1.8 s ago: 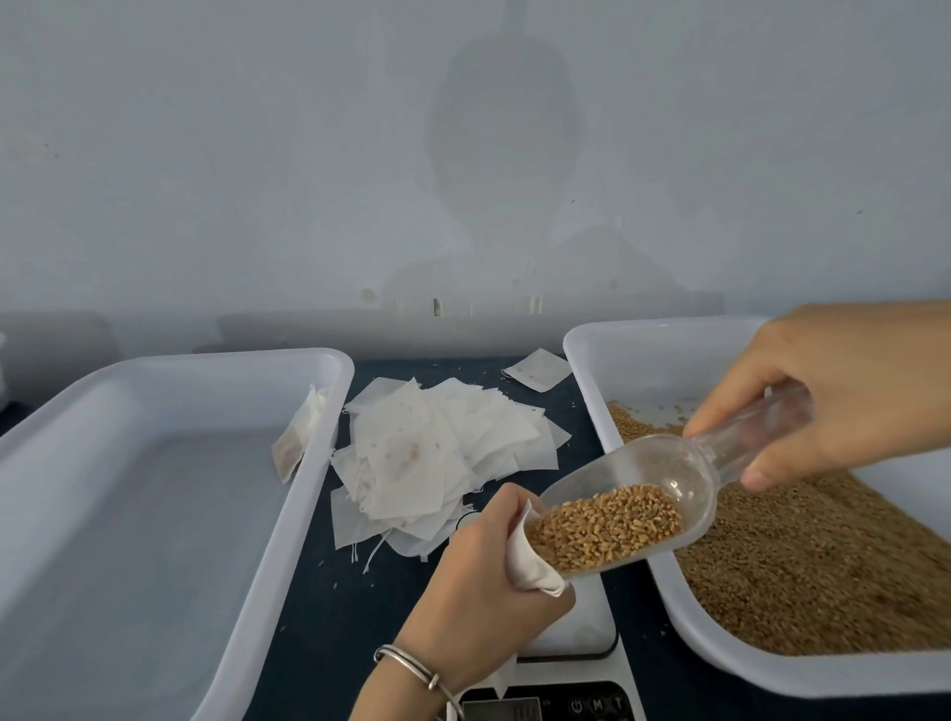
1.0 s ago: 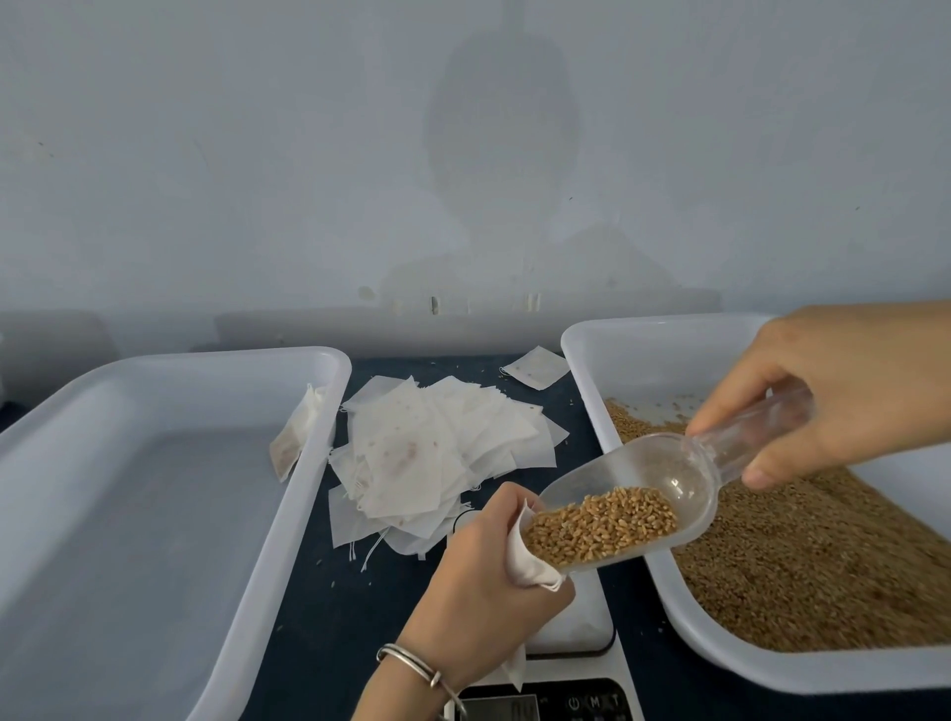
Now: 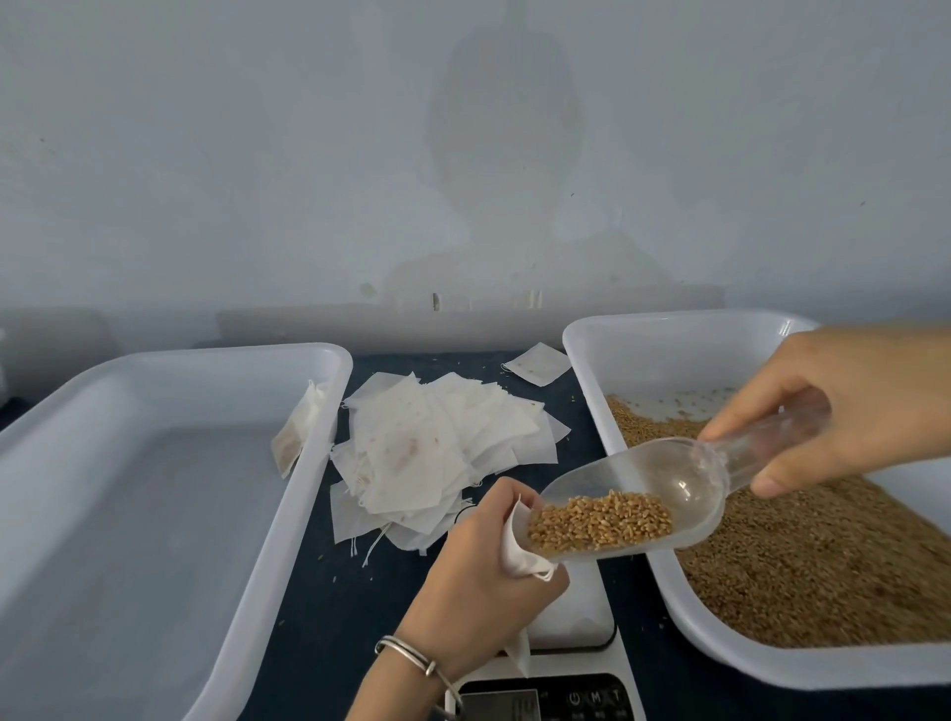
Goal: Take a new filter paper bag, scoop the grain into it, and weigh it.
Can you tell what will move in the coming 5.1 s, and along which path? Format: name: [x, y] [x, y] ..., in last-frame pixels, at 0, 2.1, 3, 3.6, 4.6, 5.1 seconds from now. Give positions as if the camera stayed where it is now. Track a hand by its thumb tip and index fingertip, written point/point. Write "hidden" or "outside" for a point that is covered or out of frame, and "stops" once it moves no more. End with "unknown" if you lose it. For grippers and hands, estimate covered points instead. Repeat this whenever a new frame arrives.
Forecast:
clear plastic scoop: [681, 485] hidden hidden [668, 491] [651, 484] [645, 488]
white filter paper bag: [523, 568] [537, 538] [528, 533] [522, 530] [511, 530] [507, 532]

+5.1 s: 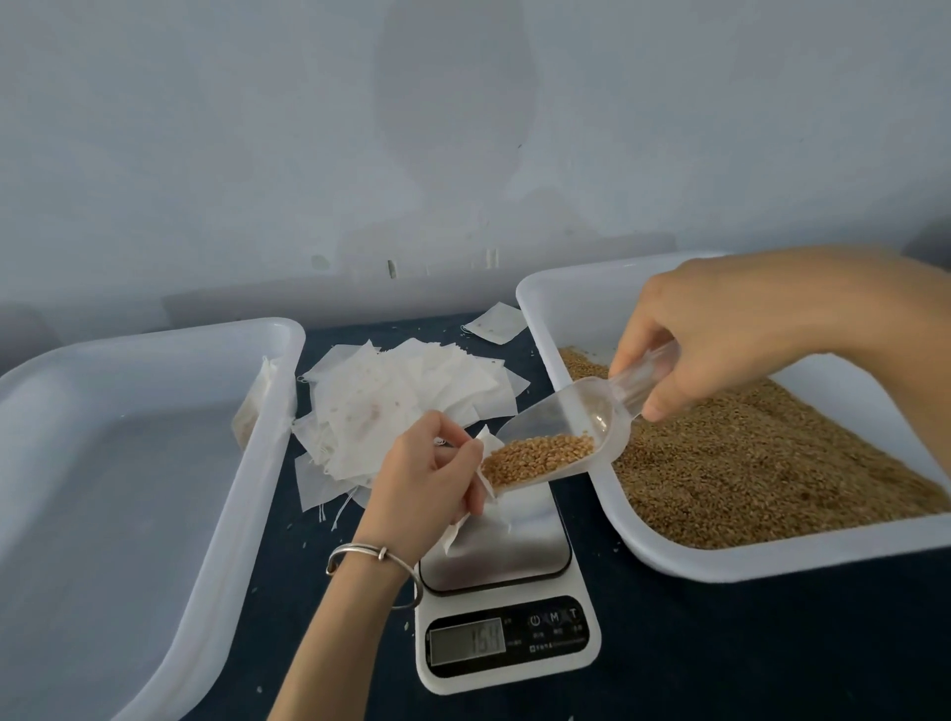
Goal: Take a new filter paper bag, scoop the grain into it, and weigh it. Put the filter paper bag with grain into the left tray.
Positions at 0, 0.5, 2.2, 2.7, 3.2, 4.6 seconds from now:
clear plastic scoop: [582, 421] [591, 418] hidden [655, 378] [641, 418] [636, 417]
white filter paper bag: [478, 488] [471, 489] [500, 496] [539, 489] [468, 453] [221, 420]

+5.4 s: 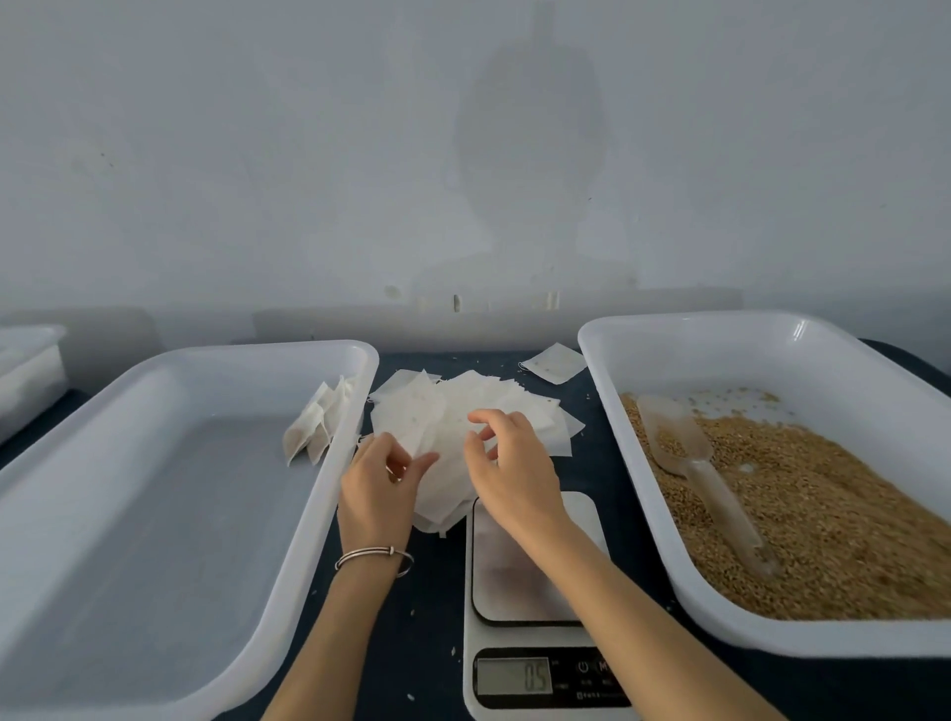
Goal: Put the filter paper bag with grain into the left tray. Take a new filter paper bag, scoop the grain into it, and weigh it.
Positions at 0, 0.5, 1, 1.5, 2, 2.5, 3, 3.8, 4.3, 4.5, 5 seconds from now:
white filter paper bag: [423, 443] [403, 433] [430, 475] [485, 477] [498, 511] [515, 565] [540, 589] [564, 573] [541, 598] [532, 598] [543, 572]
left hand: [431, 448]/[406, 475] [368, 427]/[385, 446] [382, 479]/[393, 492] [510, 490]/[508, 500] [505, 502]/[499, 540] [515, 537]/[505, 569] [532, 566]/[531, 580] [564, 610]/[549, 562] [558, 630]/[552, 555] [557, 619]/[536, 571] [574, 575]/[557, 530]
right hand: [470, 426]/[467, 406] [461, 429]/[462, 417] [456, 440]/[443, 453] [493, 488]/[479, 478] [507, 516]/[480, 518] [511, 556]/[490, 557] [525, 566]/[527, 592] [574, 540]/[551, 529] [548, 561]/[582, 569] [524, 580]/[545, 587] [685, 498]/[727, 517]

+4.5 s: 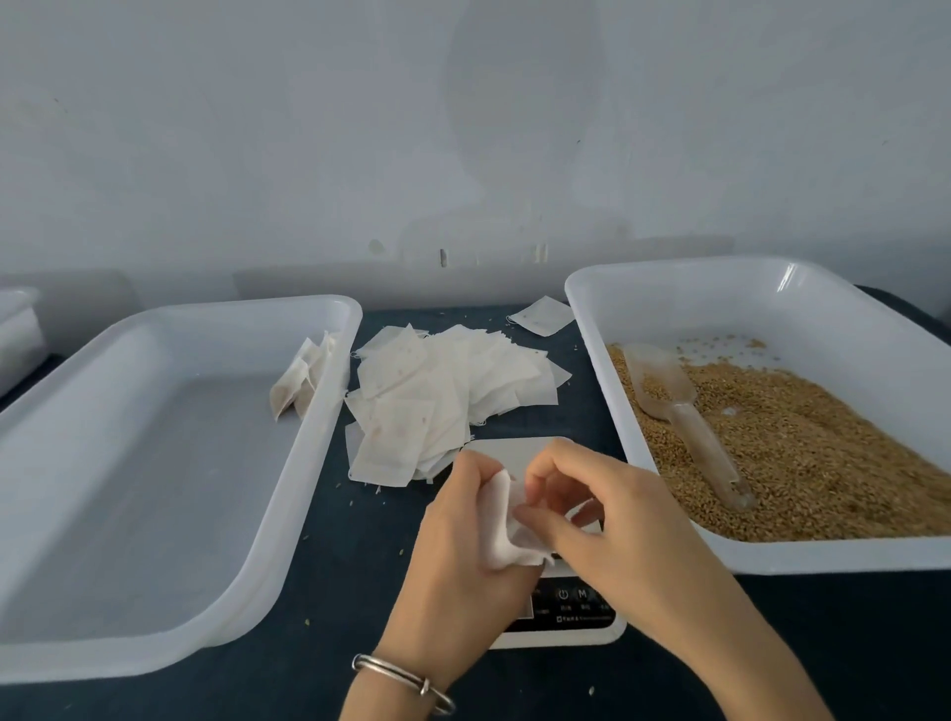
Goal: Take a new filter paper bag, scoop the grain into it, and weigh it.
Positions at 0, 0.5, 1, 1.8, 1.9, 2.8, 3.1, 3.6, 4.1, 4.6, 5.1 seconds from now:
clear plastic scoop: [681, 413] [683, 415] [781, 411] [772, 421] [772, 412] [682, 411] [671, 413] [644, 394] [617, 408] [641, 406] [643, 404]
white filter paper bag: [510, 528] [523, 505] [520, 503] [502, 507] [499, 507] [500, 488] [501, 494] [509, 485] [508, 484] [525, 486] [525, 485]
left hand: [535, 548]/[514, 504] [552, 507]/[535, 465] [549, 508]/[532, 464] [528, 517]/[517, 479] [527, 517]/[516, 477] [535, 496]/[543, 452] [533, 517]/[547, 472] [546, 497]/[541, 448] [537, 498]/[532, 445] [554, 497]/[545, 449] [553, 496]/[546, 449]
right hand: [501, 512]/[521, 516] [667, 440]/[707, 457] [852, 422]/[817, 412] [805, 449]/[777, 430] [817, 448]/[790, 421] [783, 421]/[700, 375] [765, 428]/[684, 378] [701, 404]/[643, 361] [662, 422]/[632, 401] [687, 410]/[656, 381] [691, 408]/[659, 376]

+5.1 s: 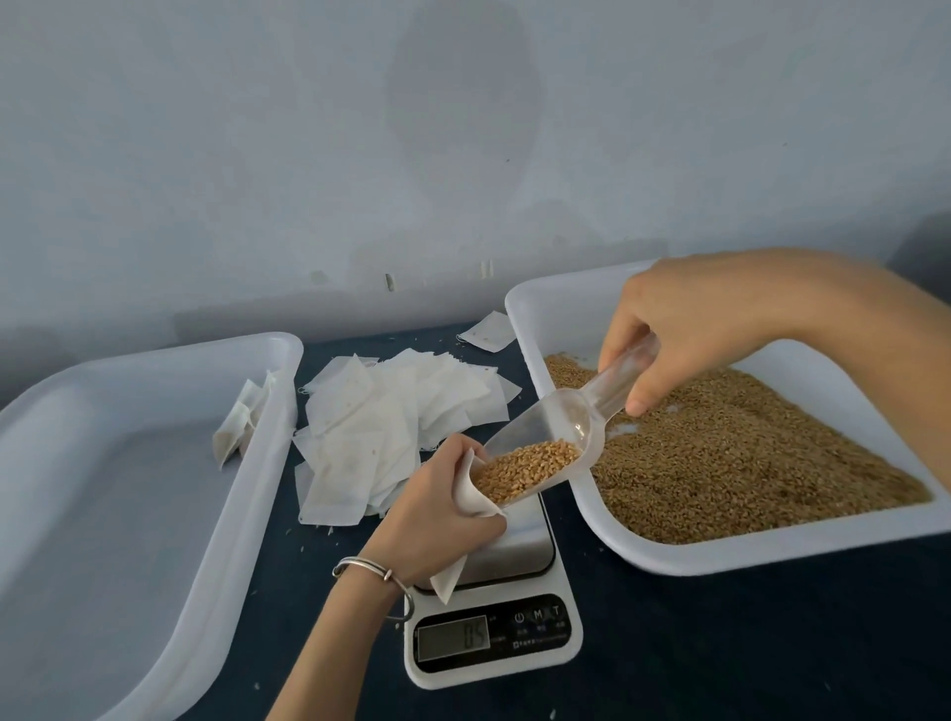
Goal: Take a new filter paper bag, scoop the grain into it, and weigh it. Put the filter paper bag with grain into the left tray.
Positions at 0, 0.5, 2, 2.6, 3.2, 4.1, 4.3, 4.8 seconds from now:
clear plastic scoop: [569, 421] [569, 417] [607, 392] [626, 405] [635, 405] [615, 420] [610, 427] [649, 361]
white filter paper bag: [470, 511] [466, 513] [488, 500] [476, 521] [476, 521] [472, 517] [473, 517] [167, 368]
left hand: [500, 519]/[490, 471] [493, 519]/[486, 471] [523, 504]/[514, 452] [304, 459]/[332, 461] [412, 449]/[428, 448] [497, 485]/[484, 494] [503, 501]/[475, 498] [132, 335]/[127, 345]
right hand: [614, 420]/[585, 389] [616, 413]/[589, 391] [675, 415]/[632, 374] [720, 423]/[656, 380] [695, 413]/[660, 371] [667, 431]/[635, 396] [658, 439]/[622, 397] [679, 394]/[668, 358]

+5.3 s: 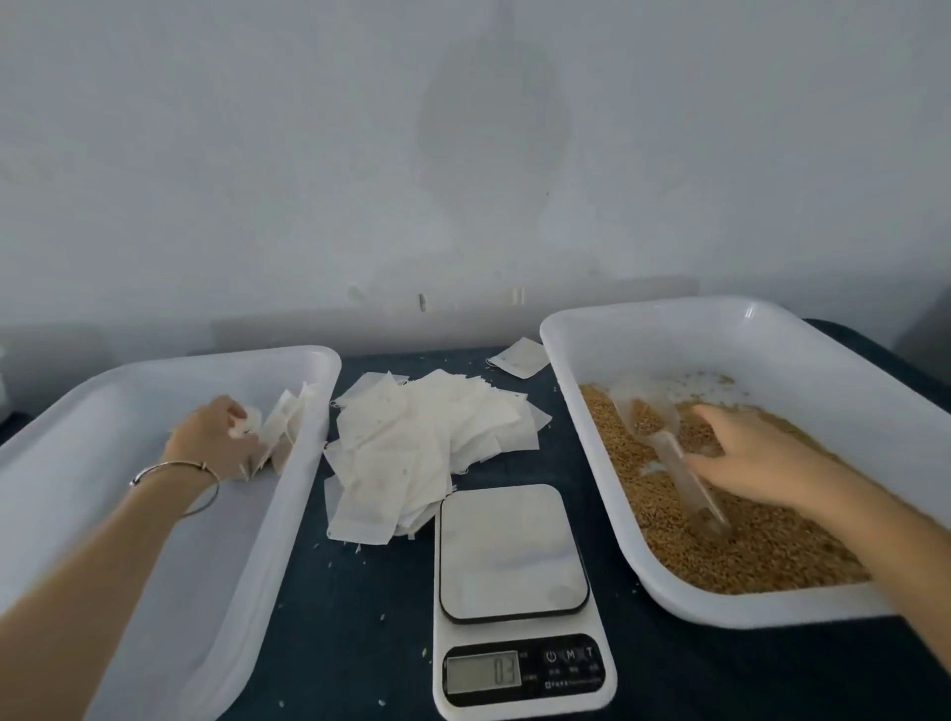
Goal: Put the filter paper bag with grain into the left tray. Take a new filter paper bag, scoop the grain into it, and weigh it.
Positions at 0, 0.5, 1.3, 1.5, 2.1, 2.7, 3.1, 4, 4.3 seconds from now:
white filter paper bag: hidden [396, 458] [401, 459] [417, 469] [452, 590] [475, 556] [475, 546] [494, 556] [498, 568]
left hand: [250, 445]/[239, 428] [431, 466]/[417, 448] [385, 420]/[380, 461] [416, 431]/[399, 486] [420, 544]/[451, 553] [430, 535]/[442, 533] [435, 543]/[434, 549] [511, 569]/[510, 581] [478, 585]/[474, 567]
right hand: [669, 452]/[677, 412] [430, 673]/[393, 670] [464, 499]/[467, 447] [467, 464]/[481, 427] [490, 563]/[473, 563] [509, 556]/[517, 508] [506, 540]/[509, 510] [499, 565]/[483, 582] [520, 547]/[510, 536]

